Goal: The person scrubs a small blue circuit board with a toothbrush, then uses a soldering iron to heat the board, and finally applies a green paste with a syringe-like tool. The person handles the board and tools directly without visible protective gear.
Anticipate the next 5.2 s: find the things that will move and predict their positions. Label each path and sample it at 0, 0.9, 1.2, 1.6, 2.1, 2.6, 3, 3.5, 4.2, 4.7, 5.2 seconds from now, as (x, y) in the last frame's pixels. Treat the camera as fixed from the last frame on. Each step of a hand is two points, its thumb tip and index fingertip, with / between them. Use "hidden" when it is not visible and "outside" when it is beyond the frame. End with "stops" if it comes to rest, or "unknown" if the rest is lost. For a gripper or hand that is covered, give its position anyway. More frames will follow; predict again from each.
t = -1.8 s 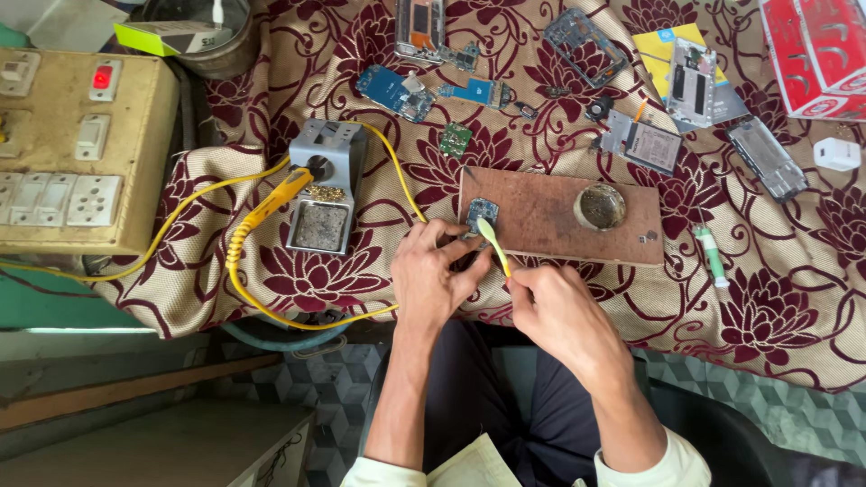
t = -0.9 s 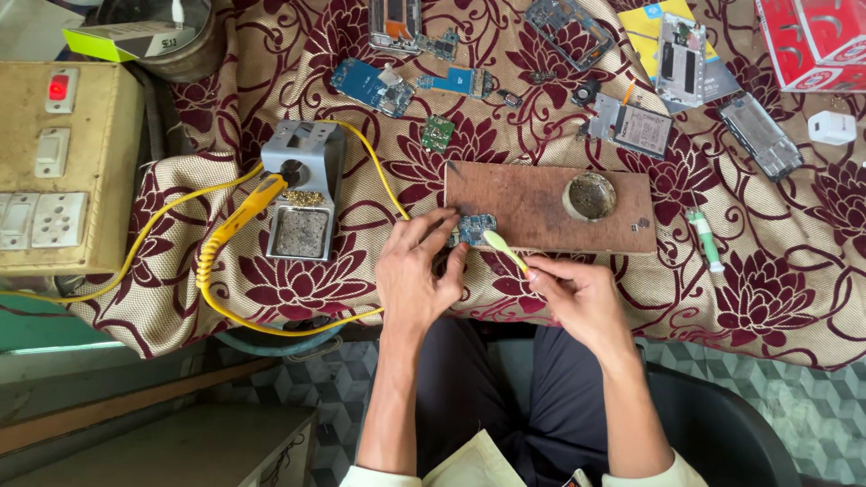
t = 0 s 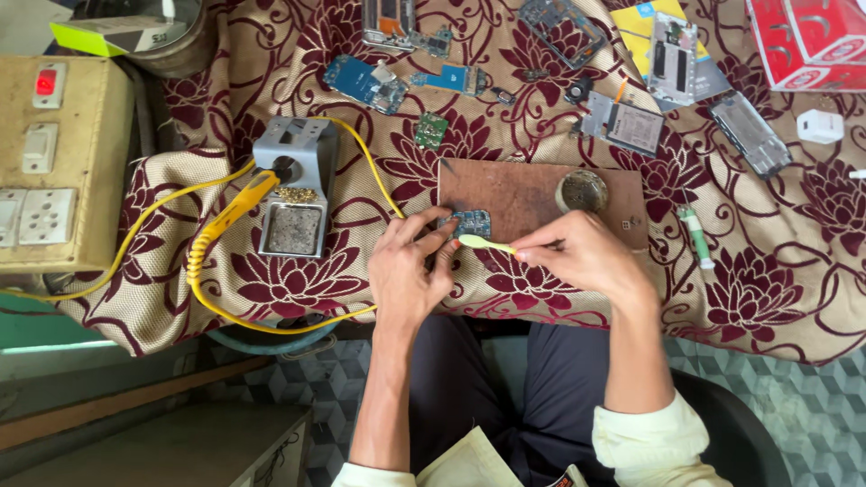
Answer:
yellow-green toothbrush: (511, 250) (512, 247) (528, 257) (503, 262) (496, 239) (489, 238) (494, 245) (499, 251) (494, 247) (497, 244) (481, 237)
right hand: (529, 258)/(519, 245) (529, 256)/(521, 243) (539, 269)/(532, 258) (509, 269)/(504, 260) (498, 246)/(503, 249) (491, 247)/(495, 250) (498, 255)/(501, 260) (503, 261)/(507, 266) (497, 254)/(500, 258) (495, 250)/(499, 253) (486, 243)/(488, 242)

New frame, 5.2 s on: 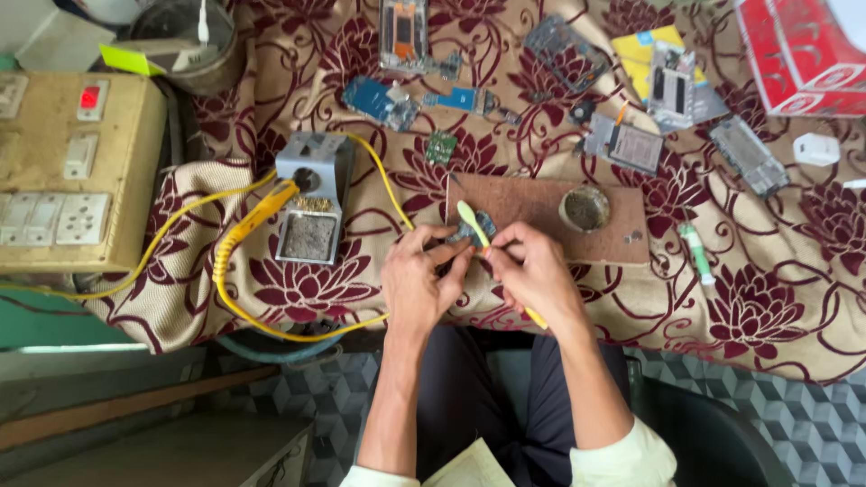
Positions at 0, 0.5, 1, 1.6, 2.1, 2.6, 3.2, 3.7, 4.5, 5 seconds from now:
small blue circuit board: (472, 230) (476, 230) (475, 231) (478, 234) (477, 231) (475, 245) (451, 252) (460, 258) (459, 242) (458, 241)
yellow-green toothbrush: (489, 249) (489, 260) (493, 263) (504, 273) (501, 272) (538, 277) (542, 280) (542, 280) (499, 261) (494, 256)
left hand: (470, 254)/(467, 240) (474, 254)/(462, 246) (472, 257)/(461, 248) (467, 260)/(462, 248) (469, 261)/(461, 248) (457, 245)/(438, 215) (466, 263)/(418, 198) (464, 272)/(456, 222) (473, 253)/(454, 222) (472, 252)/(451, 217)
right hand: (493, 254)/(495, 253) (485, 265)/(493, 273) (492, 272)/(506, 284) (503, 278)/(515, 291) (504, 279)/(513, 292) (538, 283)/(537, 288) (542, 283)/(540, 290) (544, 287)/(539, 283) (504, 272)/(490, 239) (503, 267)/(488, 236)

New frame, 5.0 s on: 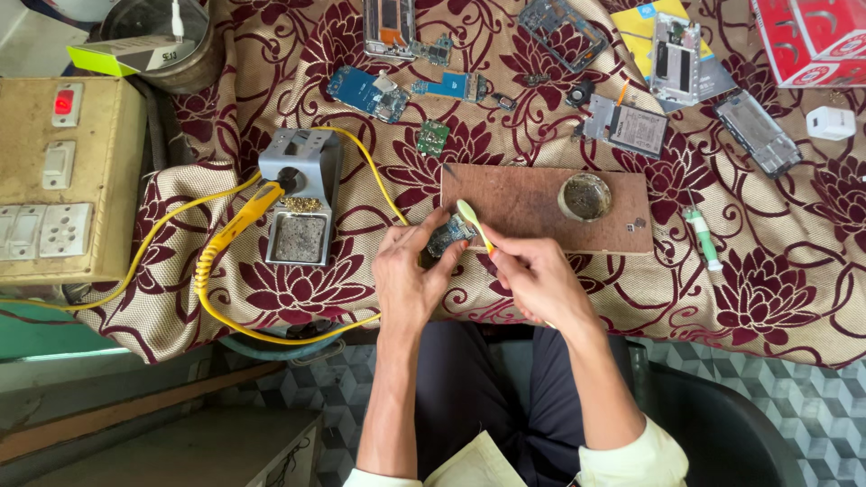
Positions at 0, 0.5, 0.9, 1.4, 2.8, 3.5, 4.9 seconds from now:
yellow-green toothbrush: (490, 249) (488, 246) (496, 260) (487, 260) (474, 247) (486, 279) (492, 271)
right hand: (499, 260)/(483, 228) (494, 254)/(479, 224) (503, 272)/(486, 241) (491, 270)/(474, 240) (480, 255)/(465, 225) (494, 289)/(474, 257) (498, 284)/(487, 255)

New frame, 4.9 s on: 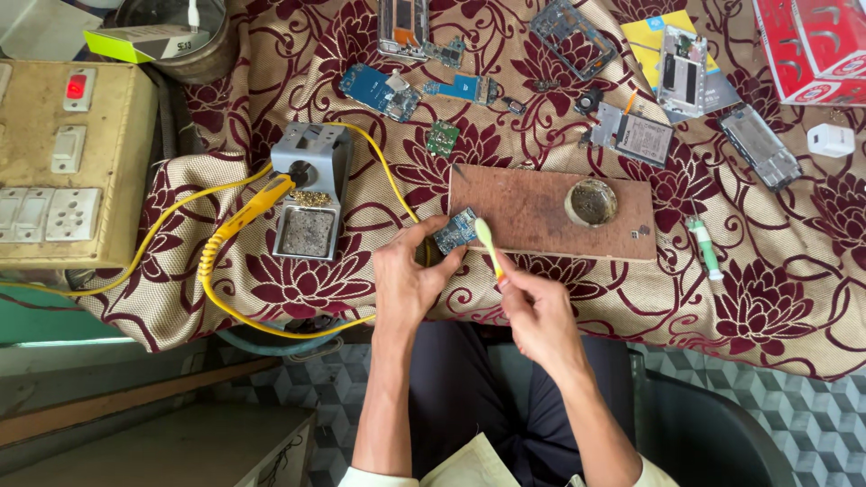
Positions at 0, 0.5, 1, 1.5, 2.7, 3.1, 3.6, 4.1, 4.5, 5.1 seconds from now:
yellow-green toothbrush: (499, 271) (486, 261) (485, 244) (481, 259) (493, 250) (533, 259) (530, 264) (498, 272) (492, 264) (491, 250)
left hand: (460, 250)/(442, 216) (460, 253)/(442, 218) (460, 250)/(441, 215) (460, 250)/(440, 216) (465, 253)/(441, 221) (441, 265)/(451, 217) (471, 257)/(445, 236) (457, 252)/(453, 225) (464, 249)/(459, 230) (461, 245)/(453, 223)
right hand: (505, 284)/(494, 254) (493, 272)/(475, 241) (495, 254)/(481, 225) (484, 262)/(470, 229) (499, 262)/(488, 226) (533, 272)/(531, 241) (531, 274)/(527, 244) (505, 283)/(491, 248) (499, 273)/(481, 241) (498, 261)/(485, 229)

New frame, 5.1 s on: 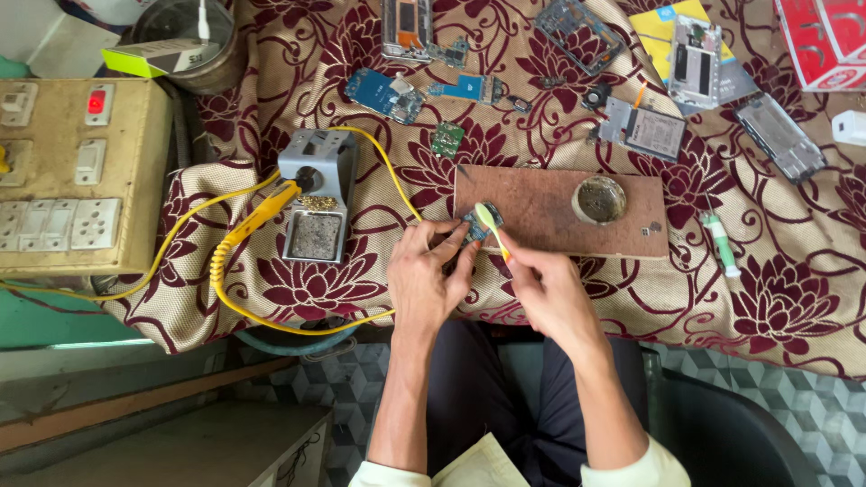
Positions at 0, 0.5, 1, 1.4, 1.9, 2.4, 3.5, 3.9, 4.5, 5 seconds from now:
left hand: (475, 248)/(467, 225) (473, 249)/(469, 241) (477, 252)/(464, 247) (477, 251)/(464, 248) (479, 255)/(440, 201) (462, 239)/(438, 206) (474, 244)/(469, 222) stops
right hand: (513, 264)/(500, 231) (512, 270)/(494, 239) (512, 270)/(490, 241) (519, 272)/(493, 245) (508, 243)/(511, 218) (494, 268)/(485, 236) (517, 265)/(501, 236) (518, 261)/(499, 228) (506, 251)/(488, 218) (519, 253)/(497, 223)

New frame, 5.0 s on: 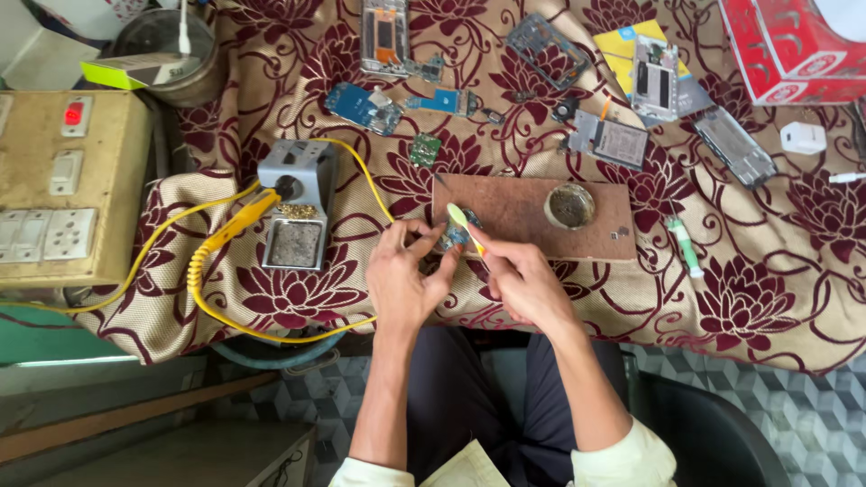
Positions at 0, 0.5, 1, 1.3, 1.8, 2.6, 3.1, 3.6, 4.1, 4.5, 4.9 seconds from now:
yellow-green toothbrush: (482, 250) (495, 257) (496, 269) (472, 256) (488, 260) (514, 232) (543, 276) (496, 275) (494, 273) (523, 269) (502, 276)
left hand: (457, 251)/(442, 228) (457, 253)/(442, 229) (461, 252)/(443, 232) (461, 254)/(444, 231) (460, 251)/(443, 230) (451, 257)/(441, 230) (450, 266)/(446, 239) (451, 264)/(447, 241) stops
right hand: (492, 257)/(471, 229) (505, 268)/(484, 235) (504, 276)/(481, 244) (479, 265)/(458, 232) (496, 266)/(475, 236) (519, 243)/(514, 211) (532, 276)/(524, 296) (492, 272)/(484, 250) (490, 270)/(483, 250) (527, 272)/(515, 277) (509, 286)/(502, 270)

